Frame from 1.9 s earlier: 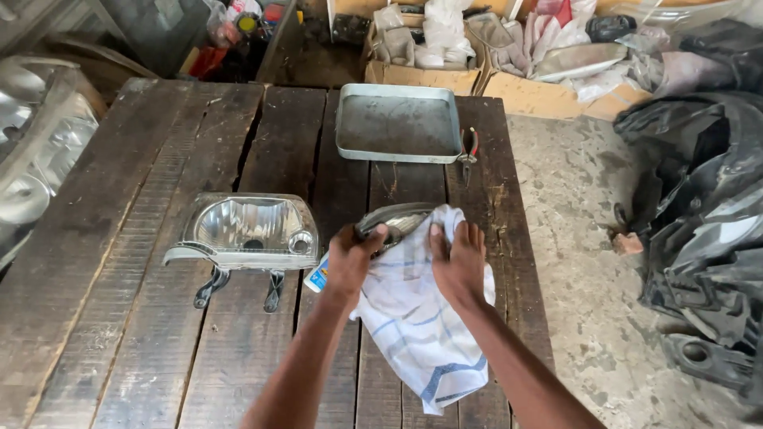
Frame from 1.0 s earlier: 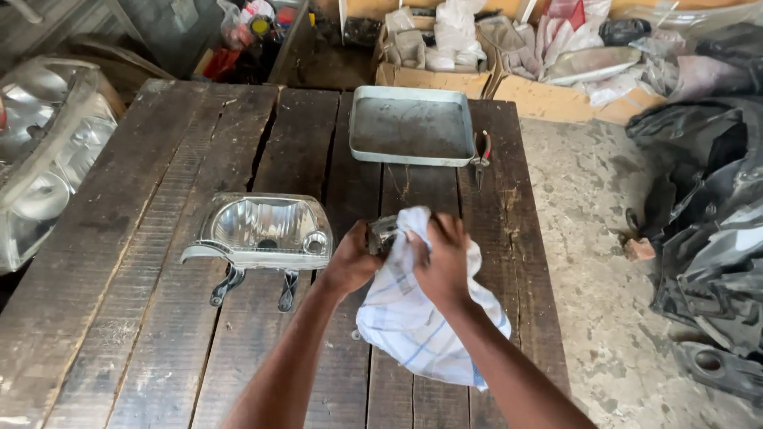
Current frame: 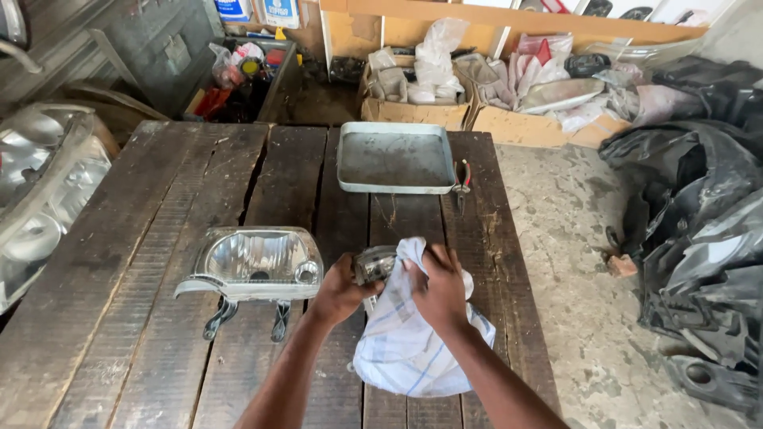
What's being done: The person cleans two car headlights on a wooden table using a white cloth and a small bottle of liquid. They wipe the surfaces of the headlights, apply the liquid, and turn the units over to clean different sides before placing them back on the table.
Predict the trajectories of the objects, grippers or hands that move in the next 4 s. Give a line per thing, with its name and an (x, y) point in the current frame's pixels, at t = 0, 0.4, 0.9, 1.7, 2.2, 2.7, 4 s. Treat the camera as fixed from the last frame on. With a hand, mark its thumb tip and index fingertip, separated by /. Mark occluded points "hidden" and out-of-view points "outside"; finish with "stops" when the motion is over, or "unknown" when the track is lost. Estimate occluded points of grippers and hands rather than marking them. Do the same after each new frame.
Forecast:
clear car headlight: (391, 272) (385, 272) (385, 273) (383, 284) (387, 293) (396, 294) (380, 294)
white cloth with blue stripes: (421, 324) (419, 324) (421, 323) (420, 331) (427, 347) (436, 357) (439, 346)
left hand: (379, 283)/(366, 264) (382, 287)/(368, 268) (379, 286)/(366, 270) (375, 290)/(356, 285) (369, 288)/(350, 286) (372, 290)/(350, 295) (366, 297)/(343, 286)
right hand: (407, 261)/(419, 269) (401, 262)/(414, 266) (404, 260)/(418, 264) (403, 272)/(414, 270) (412, 309)/(429, 283) (440, 318)/(453, 298) (387, 343)/(412, 275)

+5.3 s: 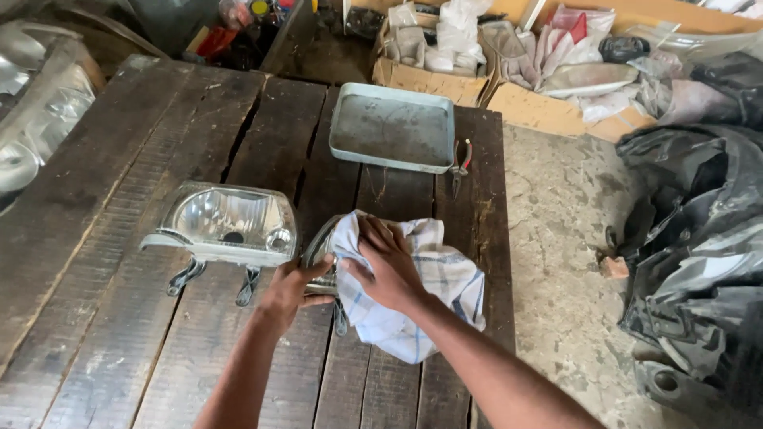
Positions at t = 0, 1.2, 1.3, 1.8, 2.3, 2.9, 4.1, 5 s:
clear car headlight: (348, 265) (359, 255) stops
white cloth with blue stripes: (408, 286) (417, 279) (413, 280) (414, 289) (423, 287) (418, 294) (414, 286) (407, 293)
right hand: (341, 258)/(348, 231) (373, 247)/(382, 220) (372, 244)/(385, 228) (401, 242)/(415, 227) (415, 245)/(420, 230) (411, 257)/(422, 243) (388, 247)/(401, 232) (387, 258)/(402, 259)

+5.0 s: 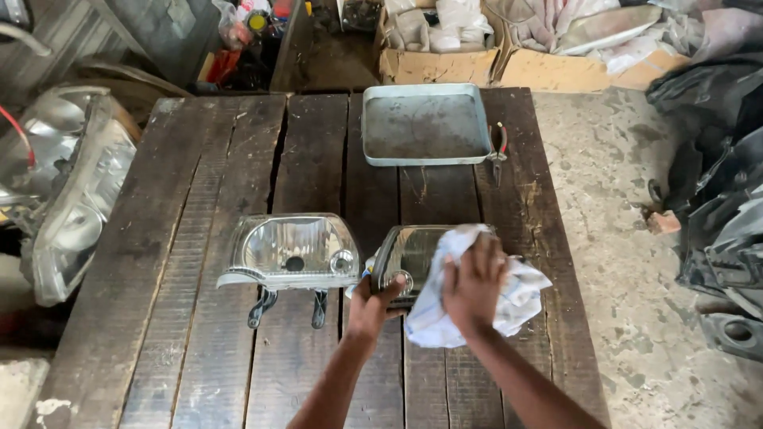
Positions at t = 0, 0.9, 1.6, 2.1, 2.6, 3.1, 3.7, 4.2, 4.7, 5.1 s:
clear car headlight: (424, 263) (426, 258) (437, 260) (437, 260) (435, 261) (431, 262) (429, 255) (447, 248) (430, 282) (420, 298)
white cloth with blue stripes: (475, 290) (485, 280) (489, 293) (482, 295) (483, 294) (469, 292) (470, 287) (478, 302) (450, 320) (448, 326)
left hand: (409, 271)/(392, 275) (407, 262)/(391, 269) (409, 266)/(389, 271) (410, 267)/(392, 271) (411, 268)/(392, 270) (413, 273)/(398, 276) (400, 270)/(399, 270) (423, 275)/(415, 261) (401, 271)/(403, 277) (412, 271)/(403, 292)
right hand: (448, 258)/(463, 257) (460, 237)/(469, 233) (495, 245)/(507, 246) (444, 267)/(458, 266) (453, 262)/(468, 261) (424, 265)/(438, 252) (444, 241)/(465, 229) (489, 259)/(499, 250) (423, 253)/(431, 239) (433, 255)/(439, 243)

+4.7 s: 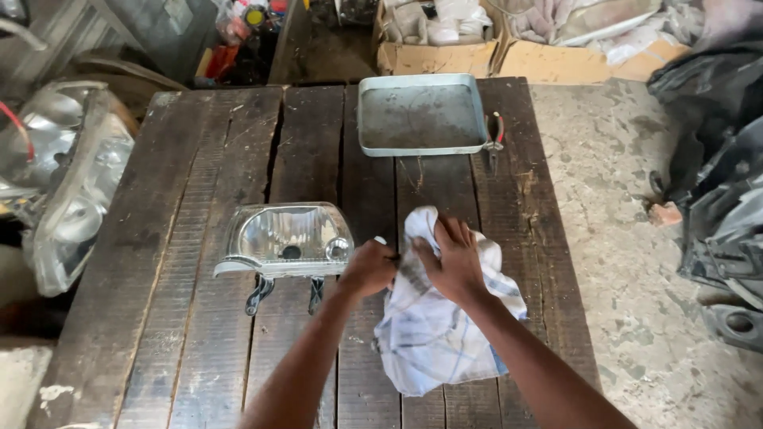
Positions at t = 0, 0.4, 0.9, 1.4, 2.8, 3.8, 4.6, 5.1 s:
clear car headlight: (427, 272) (417, 287) (407, 296) (407, 296) (417, 296) (413, 272) (396, 301) (410, 278)
white cloth with blue stripes: (446, 307) (444, 313) (448, 325) (452, 324) (445, 363) (454, 323) (464, 340) (486, 286)
left hand: (398, 261)/(400, 267) (409, 260)/(400, 282) (411, 255)/(413, 261) (421, 260)/(416, 256) (387, 269)/(389, 274) (376, 268)/(385, 260) (352, 262)/(352, 281) (373, 295)/(377, 283)
right hand: (419, 242)/(427, 228) (429, 243)/(434, 232) (435, 269)/(433, 246) (438, 269)/(445, 263) (450, 289)/(462, 288) (405, 274)/(426, 239) (417, 306)/(424, 264) (439, 264)/(447, 237)

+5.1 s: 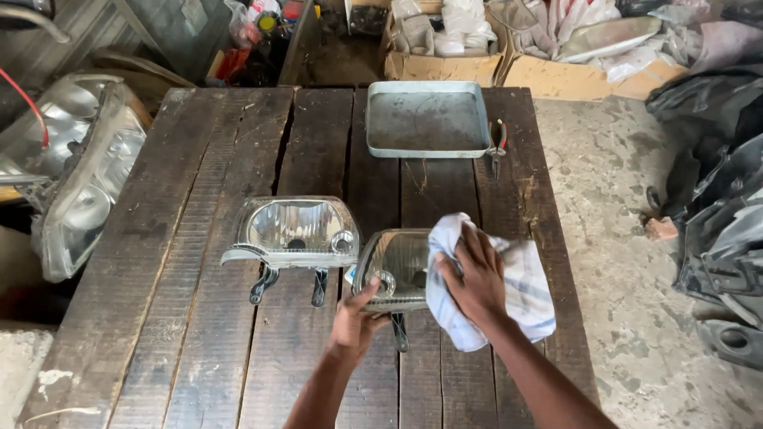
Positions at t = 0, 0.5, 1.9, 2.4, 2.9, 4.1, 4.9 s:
white cloth with blue stripes: (486, 282) (489, 282) (489, 303) (471, 285) (481, 290) (460, 286) (474, 283)
left hand: (377, 285)/(380, 277) (378, 285)/(376, 271) (374, 281)/(362, 282) (378, 281)/(376, 271) (377, 278)/(364, 280) (370, 267)/(373, 273) (380, 275)/(382, 266)
right hand: (441, 259)/(449, 234) (455, 251)/(461, 232) (478, 275)/(487, 263) (414, 260)/(433, 229) (464, 260)/(474, 252) (389, 300)/(408, 271) (432, 251)/(439, 229)

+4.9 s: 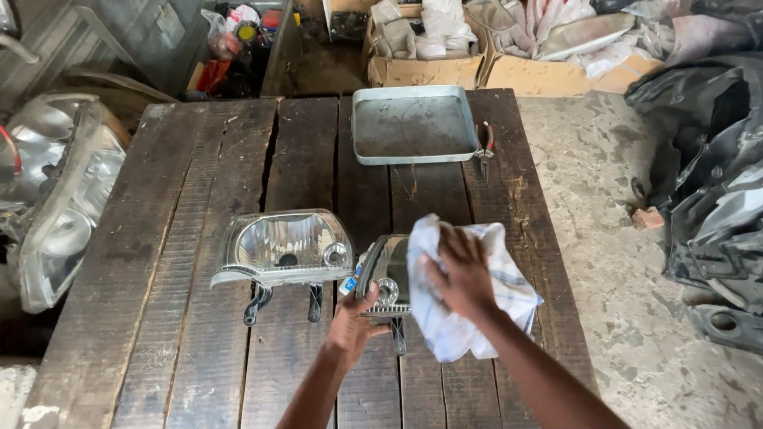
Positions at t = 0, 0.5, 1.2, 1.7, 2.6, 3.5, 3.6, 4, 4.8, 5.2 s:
clear car headlight: (411, 276) (424, 290) (424, 288) (427, 250) (429, 228) (425, 235) stops
white cloth with blue stripes: (470, 288) (488, 311) (514, 349) (493, 335) stops
left hand: (375, 287)/(377, 276) (378, 306)/(376, 283) (365, 321)/(369, 294) (370, 270)/(366, 255) (383, 243)/(354, 219) (310, 277)/(316, 200) (316, 286)/(317, 205) (328, 287)/(318, 208) (310, 285)/(304, 204) (309, 288)/(308, 208)
right hand: (426, 258)/(432, 234) (493, 276)/(491, 269) (498, 310)/(498, 307) (500, 233)/(526, 236) (449, 273)/(458, 194) (453, 273)/(444, 197) (451, 274)/(441, 198) (435, 278)/(438, 194) (422, 277)/(429, 198) (420, 280)/(428, 202)

